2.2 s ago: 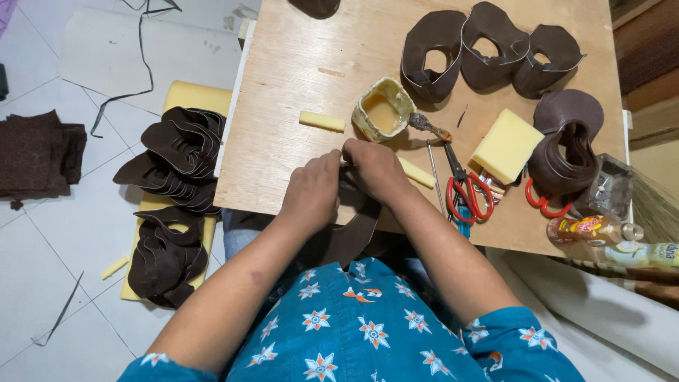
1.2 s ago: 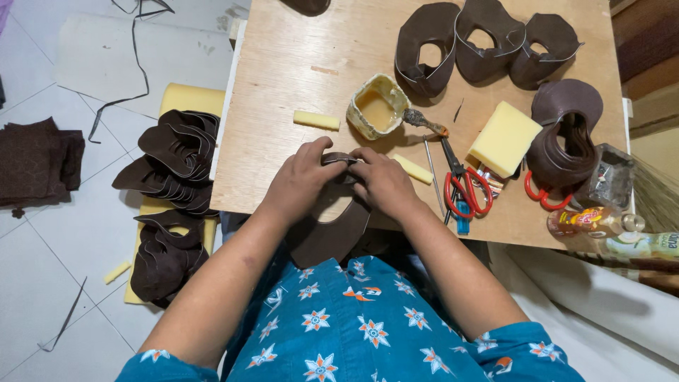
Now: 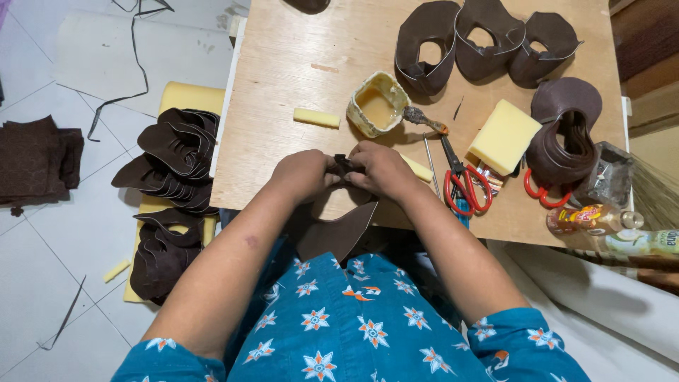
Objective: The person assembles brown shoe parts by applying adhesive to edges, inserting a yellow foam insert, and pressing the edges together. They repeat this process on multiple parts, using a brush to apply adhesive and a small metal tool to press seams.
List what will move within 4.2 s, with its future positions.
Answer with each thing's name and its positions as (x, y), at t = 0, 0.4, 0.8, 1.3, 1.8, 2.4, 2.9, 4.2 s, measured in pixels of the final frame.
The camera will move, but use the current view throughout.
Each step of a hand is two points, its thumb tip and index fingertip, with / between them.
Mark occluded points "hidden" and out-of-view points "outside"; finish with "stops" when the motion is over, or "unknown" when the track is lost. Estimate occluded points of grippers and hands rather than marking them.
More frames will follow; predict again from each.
brown shoe upper: (334, 221) (335, 221) (336, 219) (341, 219) (345, 223) (340, 222) (336, 197) (367, 115)
left hand: (336, 182)/(332, 176) (335, 176)/(338, 164) (340, 179)/(338, 150) (337, 179)/(337, 168) (337, 178)/(336, 170) (337, 174)/(337, 170) (310, 153)/(311, 150) (332, 154)/(331, 155)
right hand: (351, 178)/(352, 167) (351, 174)/(359, 164) (351, 175)/(356, 163) (373, 179)/(371, 155) (361, 178)/(365, 155) (350, 173)/(352, 144) (415, 136)/(411, 143) (346, 155)/(351, 142)

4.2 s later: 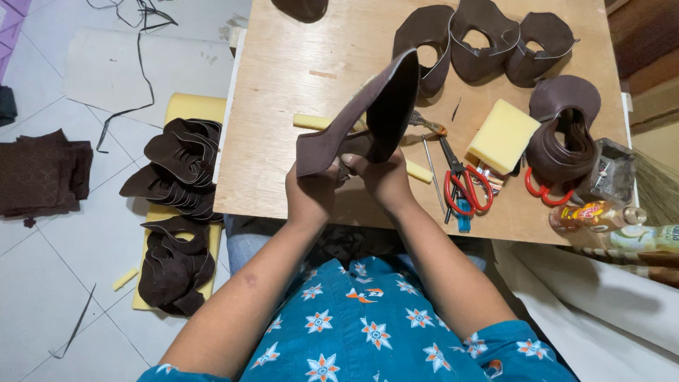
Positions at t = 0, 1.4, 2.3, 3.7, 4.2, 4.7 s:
brown shoe upper: (366, 119) (332, 124) (293, 202) stops
thin metal rod tool: (434, 175) (434, 175) (434, 175) hidden (429, 164) (389, 167)
yellow foam strip: (417, 171) (417, 171) (417, 171) (417, 155) (407, 156) (407, 156)
left hand: (332, 158)/(332, 159) (357, 189)/(366, 210) (351, 182)/(353, 185) (341, 185)/(346, 187) stops
right hand: (347, 159)/(351, 145) (367, 152)/(377, 127) (363, 177)/(368, 156) (430, 170)/(437, 159) (424, 163)/(436, 162) (389, 172)/(391, 166)

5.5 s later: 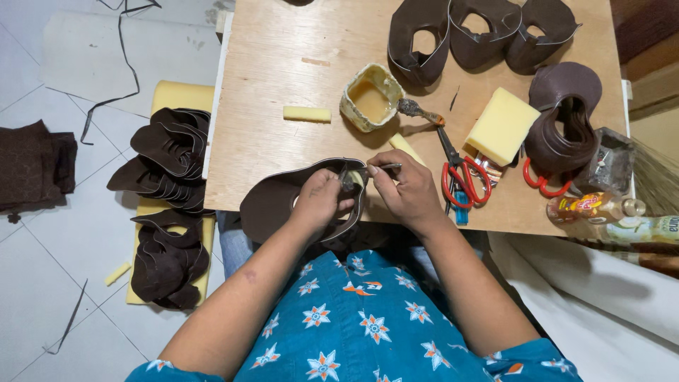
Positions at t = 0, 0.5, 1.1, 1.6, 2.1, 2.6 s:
brown shoe upper: (291, 198) (279, 197) (328, 219) (335, 214) stops
thin metal rod tool: (377, 168) (379, 167) (389, 141) (386, 132) (404, 133) (416, 155)
left hand: (339, 178)/(344, 183) (333, 169)/(339, 147) (342, 166)/(341, 157) (350, 177)/(350, 156) (347, 186)/(344, 165) (337, 186)/(328, 166)
right hand: (374, 169)/(376, 163) (381, 171)/(380, 164) (383, 142)/(384, 138) (383, 131)/(382, 131) (412, 125)/(412, 121) (418, 136)/(464, 119)

